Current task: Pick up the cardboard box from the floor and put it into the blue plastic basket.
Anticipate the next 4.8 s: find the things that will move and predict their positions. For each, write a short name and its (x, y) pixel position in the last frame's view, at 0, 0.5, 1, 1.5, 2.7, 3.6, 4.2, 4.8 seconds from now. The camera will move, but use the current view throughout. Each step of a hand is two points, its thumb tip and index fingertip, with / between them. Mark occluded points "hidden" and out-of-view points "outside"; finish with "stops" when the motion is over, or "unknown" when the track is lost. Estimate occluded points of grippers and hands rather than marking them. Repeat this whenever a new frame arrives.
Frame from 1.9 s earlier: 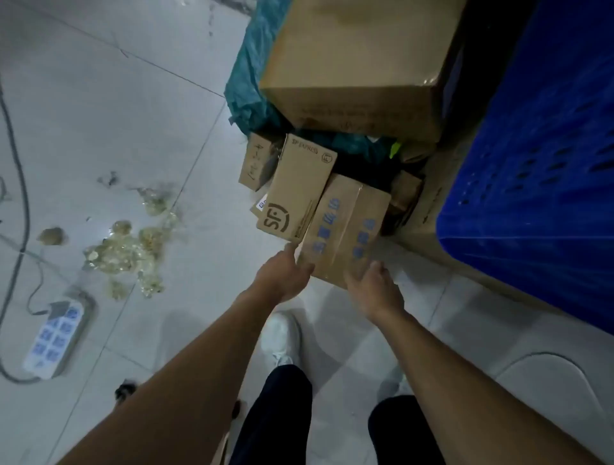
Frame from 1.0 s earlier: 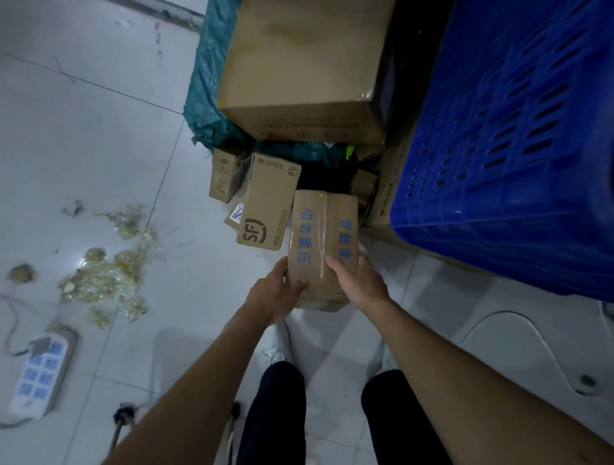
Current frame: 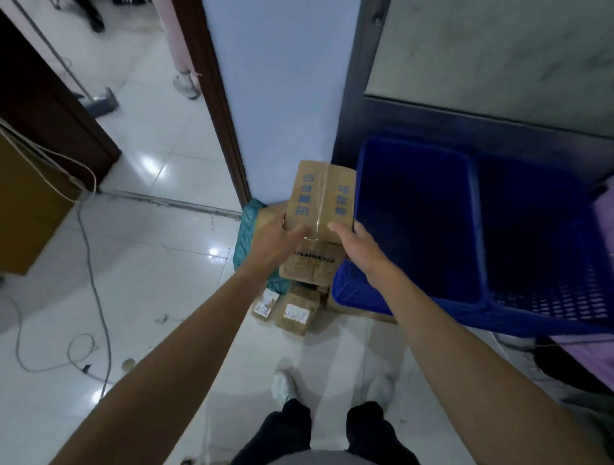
cardboard box with green logo and blue print: (319, 221) (481, 195) outside outside outside (555, 253) (505, 275) (489, 282)
left hand: (307, 224)/(299, 217) (486, 182)/(461, 177) outside outside outside/(595, 174) (537, 244)/(512, 247) (491, 281)/(466, 277) (490, 301)/(457, 293)
right hand: (330, 222)/(338, 218) (508, 193)/(504, 190) outside outside outside (598, 231)/(563, 251) (524, 277)/(518, 283) (512, 288)/(506, 291)

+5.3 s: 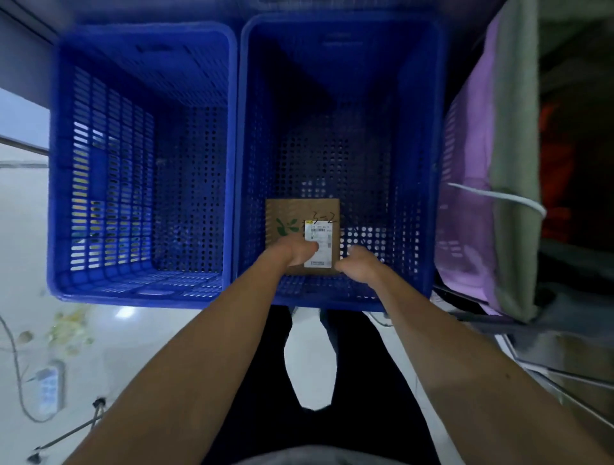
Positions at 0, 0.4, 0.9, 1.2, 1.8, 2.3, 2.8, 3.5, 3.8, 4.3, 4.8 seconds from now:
large cardboard box marked 2-4: (63, 201) (63, 201) (63, 201) (63, 201) (63, 201) (63, 201) (73, 197) (74, 191) (32, 200) outside outside
left hand: (316, 245)/(314, 248) (298, 231)/(292, 242) (111, 282)/(125, 293) outside outside outside (54, 219)/(64, 222) (50, 207)/(61, 210) (5, 210)/(21, 213) outside outside
right hand: (335, 265)/(338, 263) (330, 244)/(344, 256) (168, 266)/(186, 274) (41, 334)/(64, 341) outside outside/(34, 241) (84, 197)/(127, 203) (89, 183)/(113, 188) (33, 193)/(90, 202) outside outside

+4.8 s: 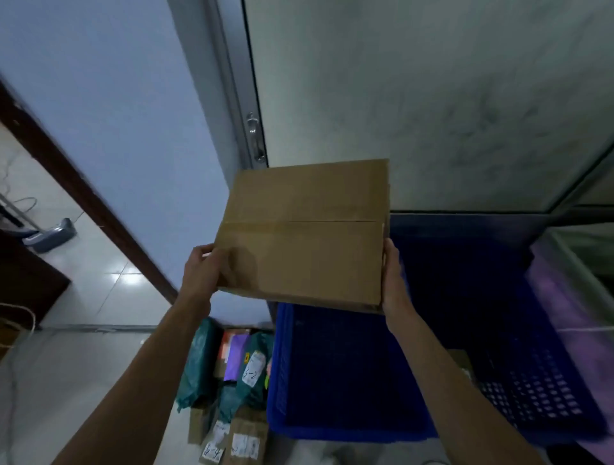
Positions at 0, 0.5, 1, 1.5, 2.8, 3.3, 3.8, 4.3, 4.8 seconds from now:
large cardboard box marked 2-4: (307, 235) (431, 243) (547, 295) outside (484, 290) (470, 291) (456, 301) (452, 306) (452, 306)
left hand: (226, 249)/(222, 248) (364, 247)/(317, 240) (422, 300)/(443, 311) (549, 263)/(571, 273) (494, 329)/(494, 331) unknown
right hand: (389, 235)/(369, 244) (592, 284)/(552, 280) outside outside (495, 303)/(487, 277) (474, 310)/(464, 290) (466, 307)/(455, 297) (494, 305)/(501, 335) (492, 312)/(490, 332)

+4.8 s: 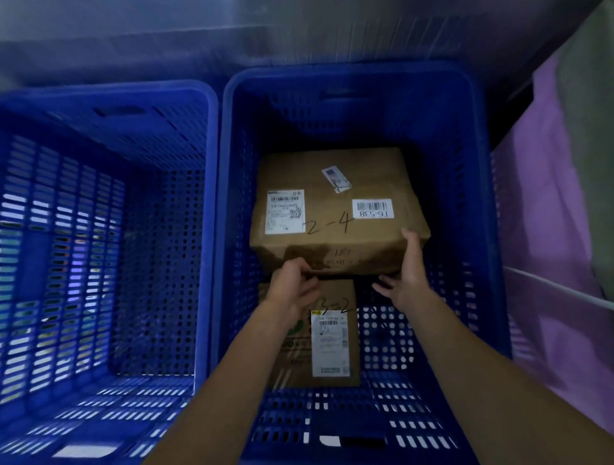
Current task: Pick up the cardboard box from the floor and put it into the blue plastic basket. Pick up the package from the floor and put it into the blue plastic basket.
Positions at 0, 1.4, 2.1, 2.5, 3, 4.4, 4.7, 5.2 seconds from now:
large cardboard box marked 2-4: (338, 211) (332, 231) stops
left hand: (313, 272)/(309, 264) (382, 305)/(370, 302) outside outside outside outside (15, 415)/(34, 401) (86, 381)/(86, 360)
right hand: (398, 227)/(400, 249) (342, 350)/(353, 347) (198, 450)/outside outside outside outside (63, 415)/(87, 405) (109, 377)/(129, 367)

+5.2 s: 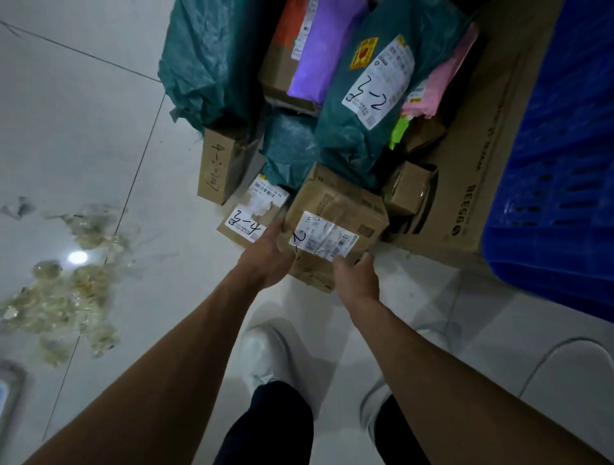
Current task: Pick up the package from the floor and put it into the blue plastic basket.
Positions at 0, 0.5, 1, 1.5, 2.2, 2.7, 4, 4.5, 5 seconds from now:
small cardboard box marked 2-2: (333, 228) (331, 241) hidden hidden hidden hidden hidden hidden outside
right hand: (336, 257)/(354, 252) (354, 262)/(353, 261) unknown

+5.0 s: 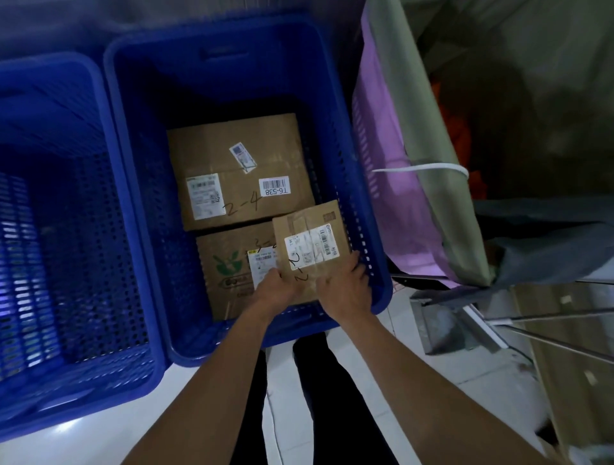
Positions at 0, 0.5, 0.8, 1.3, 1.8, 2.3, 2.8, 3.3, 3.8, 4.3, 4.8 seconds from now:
left hand: (299, 279)/(295, 282) (291, 279)/(284, 254) (291, 290)/(297, 251) (300, 290)/(304, 262) (304, 283)/(302, 261) (293, 299)/(289, 264) (273, 331)/(254, 284) (166, 434)/(147, 367) outside outside outside
right hand: (320, 277)/(359, 252) (313, 271)/(329, 244) (315, 279)/(319, 244) (303, 285)/(305, 262) (305, 281)/(305, 263) (321, 296)/(323, 293) (340, 340)/(349, 345) (254, 389)/(272, 363) outside outside outside

